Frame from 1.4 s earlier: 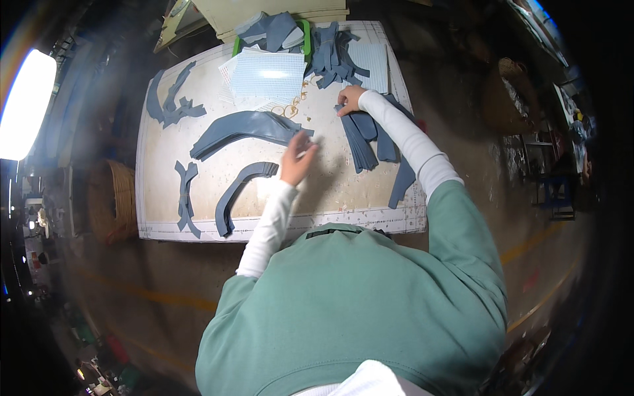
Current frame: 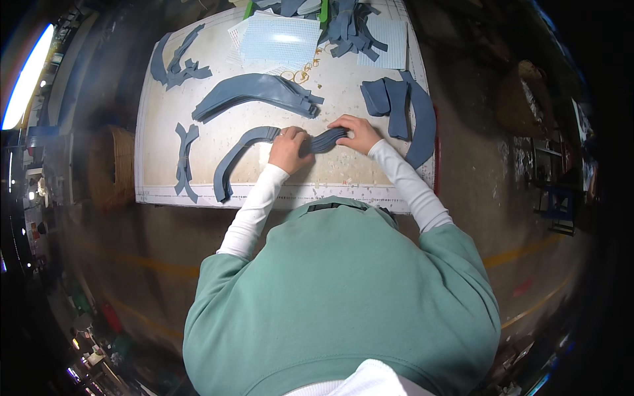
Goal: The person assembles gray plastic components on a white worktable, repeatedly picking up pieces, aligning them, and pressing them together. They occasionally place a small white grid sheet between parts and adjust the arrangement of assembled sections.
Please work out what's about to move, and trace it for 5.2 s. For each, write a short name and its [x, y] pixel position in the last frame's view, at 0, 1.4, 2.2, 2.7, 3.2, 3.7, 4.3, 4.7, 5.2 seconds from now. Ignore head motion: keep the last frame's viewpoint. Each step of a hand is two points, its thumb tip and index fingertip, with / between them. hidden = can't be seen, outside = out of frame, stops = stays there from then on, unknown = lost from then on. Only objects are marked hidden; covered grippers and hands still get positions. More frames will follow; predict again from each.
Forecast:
stack of straight gray strips: [319, 143] [298, 143] [300, 144] [299, 143] [288, 140] stops
white grid sticker sheet: [281, 42] [281, 42] [281, 42] [277, 48] [242, 45] [306, 166] [301, 170] [292, 179] [294, 181]
left hand: [311, 150]/[307, 134] [271, 152]/[262, 149] [258, 151]/[250, 141] [288, 157]/[281, 144] [236, 108]/[226, 91] [299, 132]/[300, 126] [297, 143]/[298, 141] stops
right hand: [336, 142]/[327, 120] [326, 116]/[327, 110] [312, 30]/[312, 24] [315, 46]/[316, 37] [274, 40]/[267, 18] [314, 140]/[323, 97] [321, 136]/[321, 130] [324, 134]/[322, 126] [319, 135]/[312, 123]

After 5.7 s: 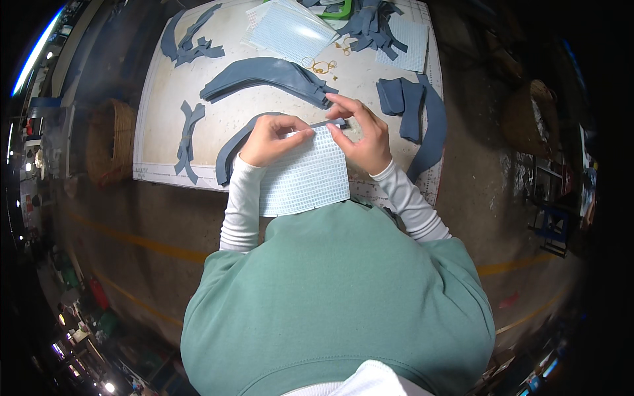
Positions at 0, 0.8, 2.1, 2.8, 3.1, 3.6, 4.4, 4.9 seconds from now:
white grid sticker sheet: [303, 172] [304, 174] [251, 136] stops
left hand: [306, 135]/[309, 134] [307, 136]/[310, 133] [334, 128]/[333, 118] stops
right hand: [331, 128]/[330, 98] [323, 134]/[302, 110] [346, 120]/[347, 118] [349, 117]/[347, 94] [348, 123]/[340, 97] [345, 122]/[341, 98] stops

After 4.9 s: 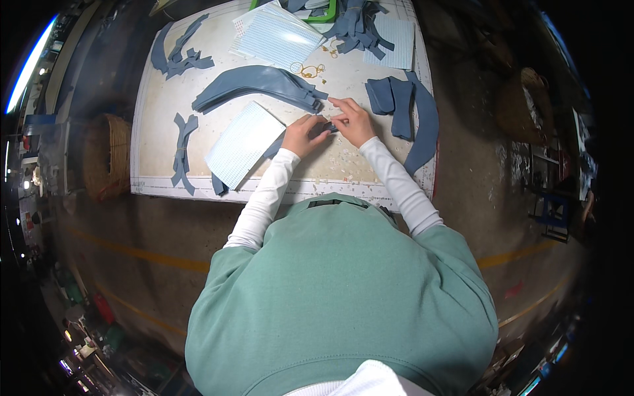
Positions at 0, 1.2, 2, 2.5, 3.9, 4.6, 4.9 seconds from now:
stack of straight gray strips: [313, 133] [313, 132] [315, 130] [295, 146] hidden hidden hidden
white grid sticker sheet: [245, 145] [245, 145] [245, 145] [245, 145] [296, 157] stops
left hand: [325, 130]/[324, 121] [325, 128]/[323, 120] [325, 131]/[322, 114] [308, 142]/[310, 138] [289, 133]/[286, 128] [294, 140]/[292, 136] [297, 139]/[294, 136]
right hand: [336, 121]/[329, 98] [340, 121]/[325, 92] [333, 113]/[330, 112] [349, 124]/[345, 121] [319, 125]/[319, 118] [327, 130]/[326, 123] [326, 130]/[320, 119]

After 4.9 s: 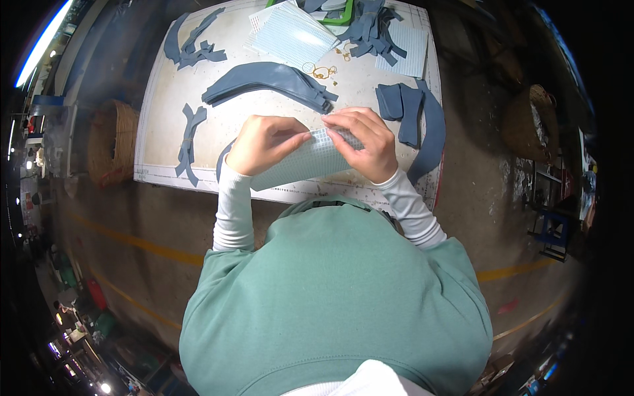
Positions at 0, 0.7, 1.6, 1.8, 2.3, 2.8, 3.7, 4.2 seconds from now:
white grid sticker sheet: [305, 158] [307, 161] [311, 168] [307, 168] [301, 166] [263, 119] [244, 114] [244, 114]
left hand: [306, 137]/[302, 134] [310, 139]/[309, 136] [325, 144]/[320, 141] [319, 146]/[315, 142] [306, 149]/[302, 141] [235, 102]/[236, 103] [334, 135]/[331, 127] [334, 135]/[331, 128]
right hand: [335, 130]/[330, 119] [332, 134]/[331, 107] [333, 132]/[336, 101] [330, 136]/[317, 111] [319, 142]/[293, 131] [346, 115]/[345, 90] [345, 127]/[347, 125] [345, 129]/[345, 126]

